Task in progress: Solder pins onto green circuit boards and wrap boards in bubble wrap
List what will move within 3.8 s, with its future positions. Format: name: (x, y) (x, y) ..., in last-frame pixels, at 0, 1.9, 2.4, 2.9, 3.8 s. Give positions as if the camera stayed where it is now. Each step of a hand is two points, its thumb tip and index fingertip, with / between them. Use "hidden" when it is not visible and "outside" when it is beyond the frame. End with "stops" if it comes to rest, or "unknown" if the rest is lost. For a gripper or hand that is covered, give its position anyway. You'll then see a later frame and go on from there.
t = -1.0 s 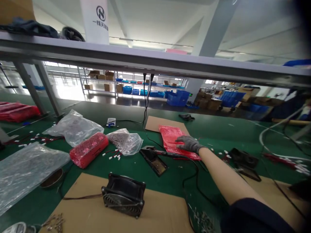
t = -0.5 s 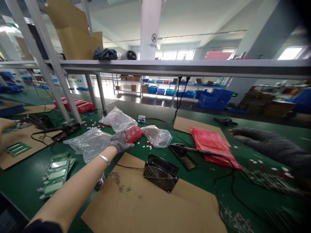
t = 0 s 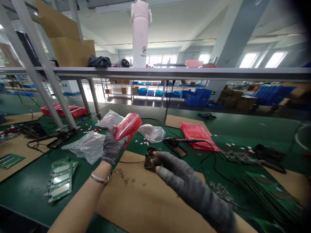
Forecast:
red bubble wrap bundle: (126, 129) hidden (148, 217) (173, 216) (174, 222)
stack of long green circuit boards: (275, 204) outside (274, 225) (283, 232) (283, 232)
right hand: (159, 169)/(155, 157) outside outside/(273, 210) outside/(189, 204) outside/(192, 215)

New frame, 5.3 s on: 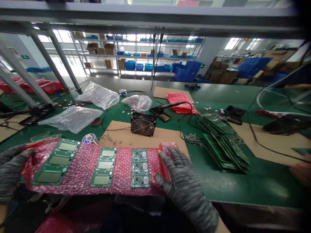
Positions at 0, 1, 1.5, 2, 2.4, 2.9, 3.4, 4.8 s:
red bubble wrap bundle: (119, 171) (140, 169) (135, 166) (139, 169) stops
green circuit board panel: hidden (64, 163) (70, 155) (53, 151) outside (98, 159) (97, 158) (96, 164)
right hand: (164, 171)/(165, 153) (151, 174)/(150, 161) (94, 191)/(86, 175) (91, 189)/(90, 172) (94, 178)/(92, 165) (121, 175)/(118, 164) (124, 178)/(120, 170) (128, 176)/(124, 166)

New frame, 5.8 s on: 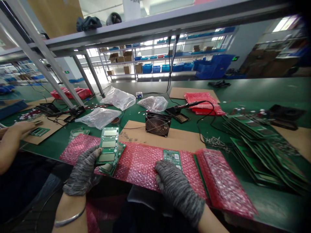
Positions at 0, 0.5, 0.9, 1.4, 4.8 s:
red bubble wrap bundle: (151, 167) (151, 167) (151, 167) (151, 167) (155, 172)
green circuit board panel: (128, 157) (114, 156) (113, 158) (113, 158) hidden
green circuit board panel: (173, 162) (173, 162) (176, 168) (154, 159) (134, 119)
right hand: (161, 173)/(157, 171) (173, 171)/(167, 162) (194, 188)/(185, 182) (194, 190)/(186, 182) unknown

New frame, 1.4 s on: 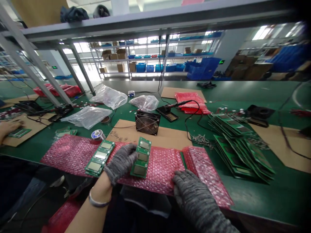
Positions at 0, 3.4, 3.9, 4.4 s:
red bubble wrap bundle: (155, 168) (143, 170) (151, 171) (166, 172)
green circuit board panel: (141, 157) (124, 118) stops
left hand: (138, 153)/(141, 151) (88, 153)/(86, 151) (95, 163)/(87, 160) (155, 166)/(153, 156)

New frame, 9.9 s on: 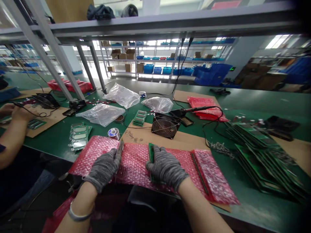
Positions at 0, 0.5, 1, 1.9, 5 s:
red bubble wrap bundle: (145, 165) (145, 165) (145, 165) (145, 165) (161, 165)
green circuit board panel: (120, 153) (112, 142) (147, 156) (151, 167) hidden
small bunch of green circuit board panels: (152, 162) (167, 159) (214, 154) (184, 164) hidden
left hand: (120, 155)/(120, 153) (110, 149)/(109, 145) (136, 161)/(138, 157) (149, 169)/(148, 164) unknown
right hand: (150, 161)/(152, 149) (165, 153)/(159, 149) (228, 151)/(192, 143) (188, 159)/(173, 154) (204, 172)/(200, 155)

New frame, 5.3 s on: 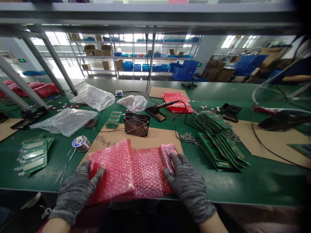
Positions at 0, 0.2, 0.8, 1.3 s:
red bubble wrap bundle: (133, 172) (132, 174) (107, 175) (106, 174)
left hand: (99, 167)/(89, 162) (101, 167)/(87, 161) (95, 162)/(97, 149) (137, 174)/(141, 162)
right hand: (171, 165)/(168, 149) (170, 165)/(171, 151) (145, 162)/(147, 147) (154, 157)/(153, 147)

